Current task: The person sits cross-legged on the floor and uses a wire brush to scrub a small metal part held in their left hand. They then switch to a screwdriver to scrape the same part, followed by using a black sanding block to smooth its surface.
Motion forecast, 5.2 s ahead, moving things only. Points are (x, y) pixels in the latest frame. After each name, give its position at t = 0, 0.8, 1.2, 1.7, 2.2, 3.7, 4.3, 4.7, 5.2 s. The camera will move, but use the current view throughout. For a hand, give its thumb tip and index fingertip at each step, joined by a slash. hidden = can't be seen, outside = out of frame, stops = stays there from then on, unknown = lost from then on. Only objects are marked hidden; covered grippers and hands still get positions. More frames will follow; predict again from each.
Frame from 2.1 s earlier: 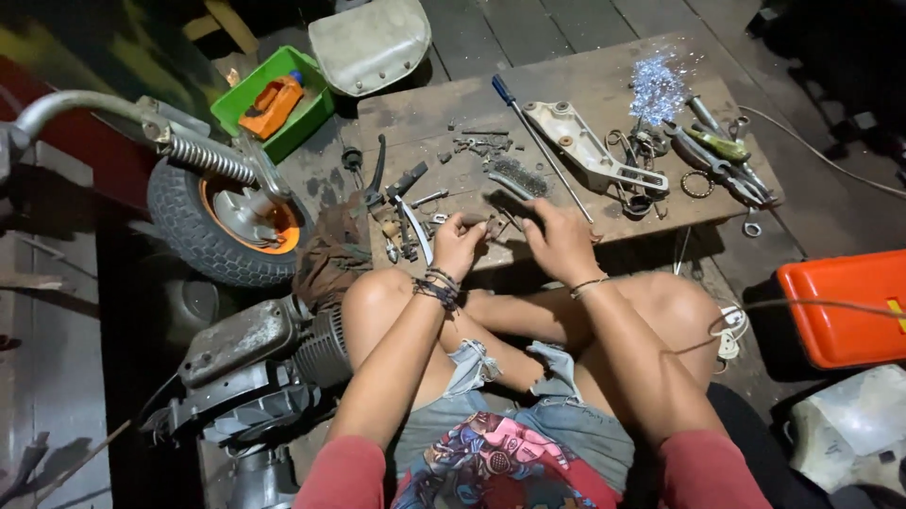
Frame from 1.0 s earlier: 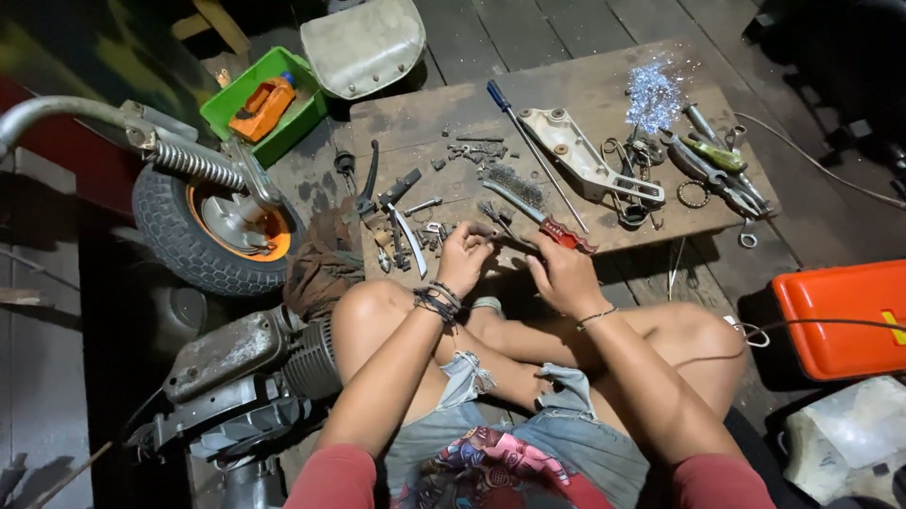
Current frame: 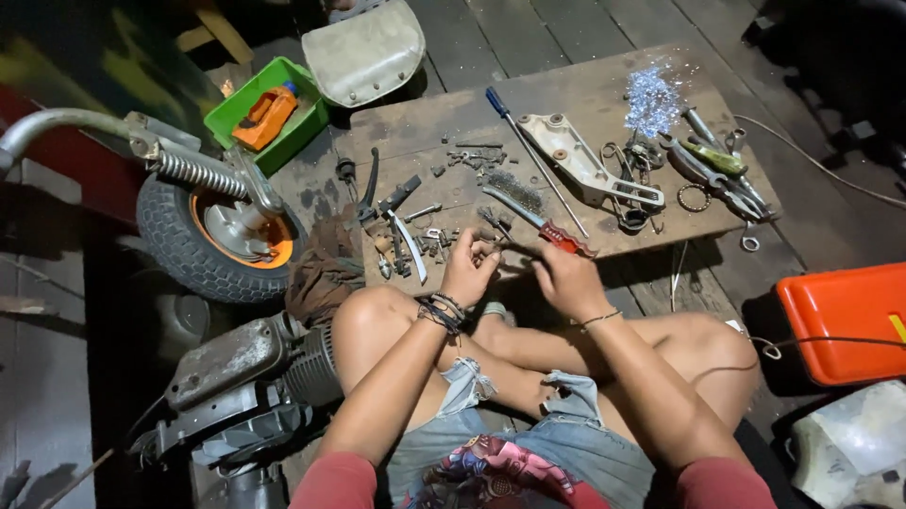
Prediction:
small metal part: (493, 247) (493, 253) (494, 253) (495, 244) (495, 244) (483, 236) (490, 235) (498, 230) (511, 214)
dark flat metal file: (522, 250) (514, 258) (517, 260) (525, 251) (531, 246) (496, 236) (514, 239) (525, 238) (531, 231)
left hand: (492, 257)/(488, 238) (495, 258)/(494, 238) (494, 261)/(496, 237) (492, 257)/(489, 233) (492, 256)/(490, 234) (492, 251)/(483, 225) (495, 245)/(489, 218) (503, 248)/(503, 221) (512, 231)/(518, 200)
right hand: (536, 267)/(536, 247) (536, 275)/(530, 254) (533, 278)/(526, 255) (539, 271)/(537, 246) (548, 264)/(540, 234) (518, 259)/(508, 228) (537, 262)/(527, 231) (548, 260)/(539, 233) (546, 256)/(541, 230)

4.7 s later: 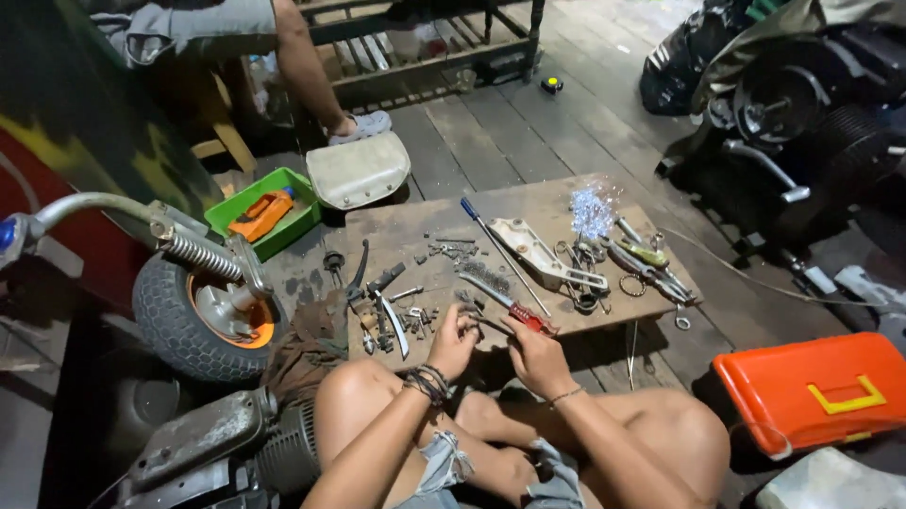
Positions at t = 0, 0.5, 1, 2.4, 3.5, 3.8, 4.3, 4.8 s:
dark flat metal file: (493, 324) (497, 318) (498, 312) (496, 322) (511, 320) (505, 318) (504, 328) (498, 322)
left hand: (473, 333)/(473, 309) (481, 318)/(486, 291) (480, 318)/(484, 293) (481, 322)/(486, 299) stops

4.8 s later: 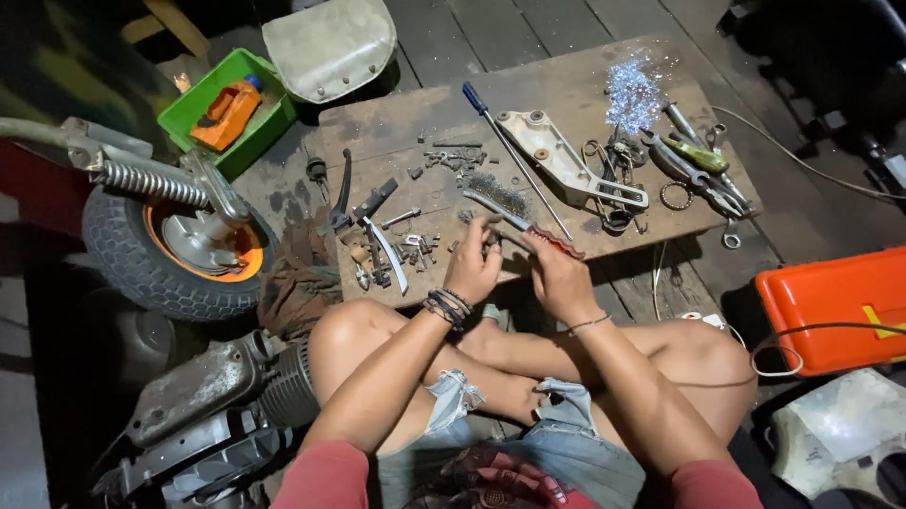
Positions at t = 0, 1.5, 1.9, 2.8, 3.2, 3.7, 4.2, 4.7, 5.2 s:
dark flat metal file: (515, 240) (517, 240) (516, 239) (533, 235) (536, 238) (512, 249) (531, 234) (518, 242) (515, 242)

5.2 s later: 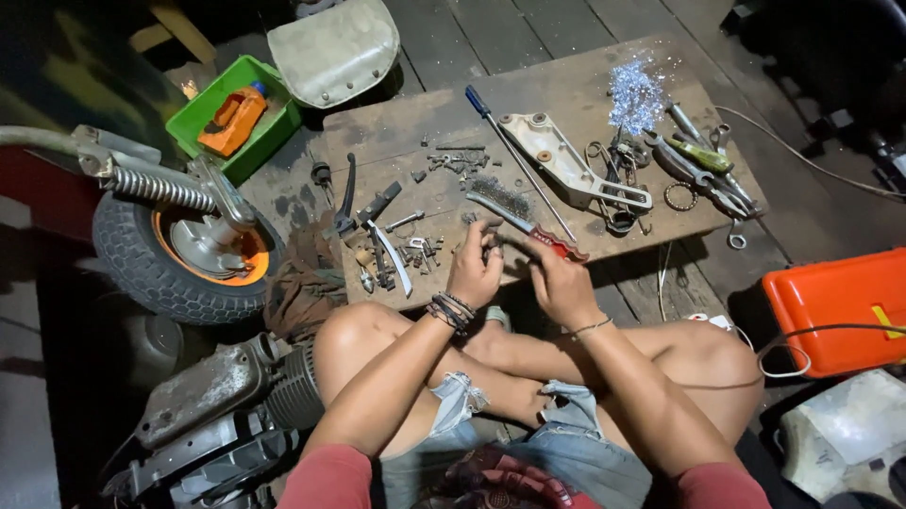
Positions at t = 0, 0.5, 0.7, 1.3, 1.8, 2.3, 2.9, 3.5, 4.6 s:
dark flat metal file: (518, 246) (531, 239) (511, 250) (523, 244) (520, 250) (536, 243) (533, 243) (511, 254) (514, 251)

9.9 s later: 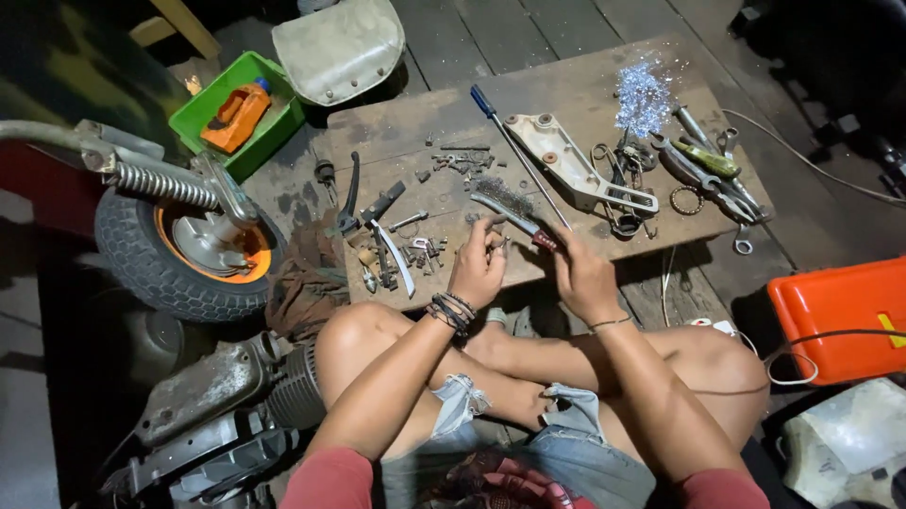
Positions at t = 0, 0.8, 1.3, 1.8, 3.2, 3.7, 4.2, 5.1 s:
dark flat metal file: (539, 226) (537, 233) (518, 249) (534, 230) (520, 254) (533, 235) (520, 253) (523, 241)
right hand: (561, 257)/(557, 228) (552, 259)/(548, 230) (534, 269)/(529, 245) (552, 260)/(547, 231) (540, 271)/(531, 245) (549, 259)/(542, 231) (537, 274)/(533, 245) (545, 263)/(537, 236)

